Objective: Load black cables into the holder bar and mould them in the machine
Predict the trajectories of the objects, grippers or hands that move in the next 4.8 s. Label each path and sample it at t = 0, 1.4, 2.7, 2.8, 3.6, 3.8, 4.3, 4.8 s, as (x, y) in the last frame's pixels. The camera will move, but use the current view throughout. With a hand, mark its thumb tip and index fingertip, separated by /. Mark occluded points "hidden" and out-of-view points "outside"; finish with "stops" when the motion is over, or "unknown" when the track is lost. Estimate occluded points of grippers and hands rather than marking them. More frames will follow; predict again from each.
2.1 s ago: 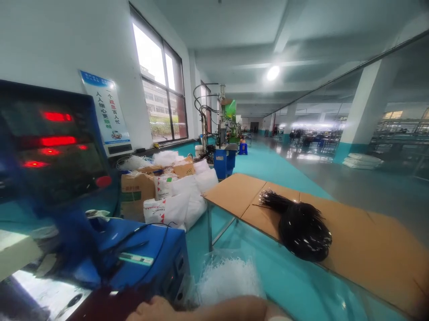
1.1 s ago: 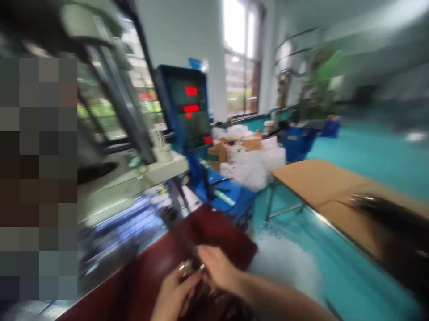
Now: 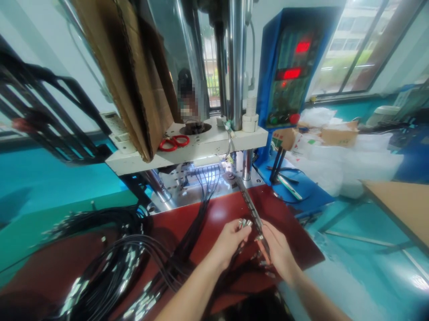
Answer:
metal holder bar: (255, 218) (253, 216) (246, 216) (248, 216) (250, 217) stops
left hand: (253, 227)/(247, 235) (259, 234)/(257, 234) (252, 223)/(247, 228) (249, 221)/(245, 222) (248, 218)/(244, 224) (247, 219)/(244, 225) (239, 215)/(235, 214) (235, 212)/(236, 213)

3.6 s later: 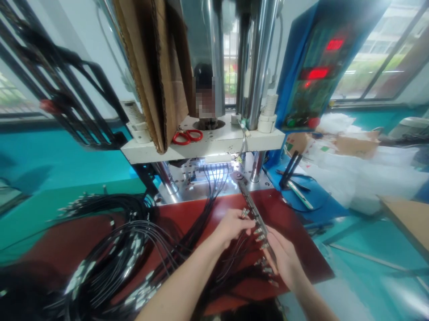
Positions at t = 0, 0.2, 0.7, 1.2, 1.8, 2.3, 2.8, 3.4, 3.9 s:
left hand: (255, 222)/(250, 228) (254, 223)/(250, 229) (247, 218)/(242, 216) (242, 215)/(243, 215) (245, 214)/(241, 220) (235, 205)/(233, 208) (243, 212)/(236, 216) (239, 210)/(239, 216) (235, 203)/(235, 210)

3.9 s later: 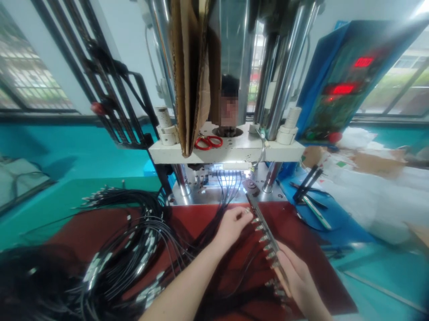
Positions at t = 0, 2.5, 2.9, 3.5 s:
metal holder bar: (229, 174) hidden (231, 175) (285, 198)
bunch of black cables: (214, 220) (221, 205) (239, 217) (283, 262)
left hand: (250, 213)/(249, 221) (229, 192)/(227, 188) (241, 198)/(250, 204) (314, 263)/(317, 277)

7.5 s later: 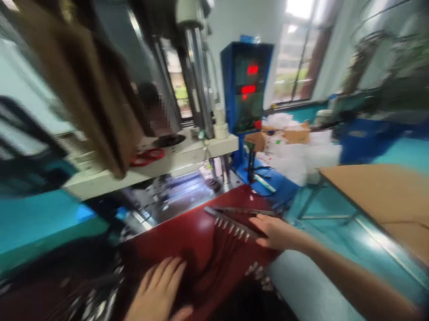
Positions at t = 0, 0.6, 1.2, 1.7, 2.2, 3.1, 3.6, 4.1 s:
metal holder bar: (233, 224) (223, 210) hidden hidden (187, 186) (194, 185) hidden hidden
bunch of black cables: (218, 263) (202, 266) (179, 214) (178, 197) (180, 201) (183, 201) (186, 203) (182, 202)
left hand: (184, 303)/(186, 268) (190, 298)/(183, 281) (181, 217)/(175, 221) (177, 199)/(175, 204) (176, 191)/(174, 192) (178, 185)/(180, 187) unknown
right hand: (257, 241)/(249, 225) (242, 209)/(240, 209) unknown

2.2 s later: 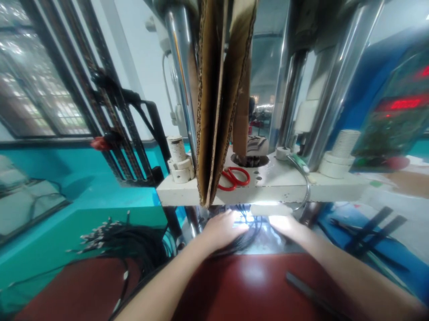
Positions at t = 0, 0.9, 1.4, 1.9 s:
left hand: (245, 228)/(239, 224) (242, 214)/(243, 216) unknown
right hand: (262, 209)/(258, 211) (276, 215)/(272, 221) (268, 213)/(260, 216) (268, 219)/(260, 217)

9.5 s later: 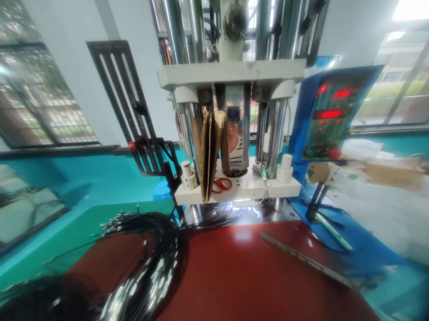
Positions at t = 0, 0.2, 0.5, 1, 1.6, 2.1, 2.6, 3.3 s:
bunch of black cables: hidden hidden outside outside outside outside outside (272, 294)
right hand: (318, 224)/(319, 217) (320, 266)/(319, 256) unknown

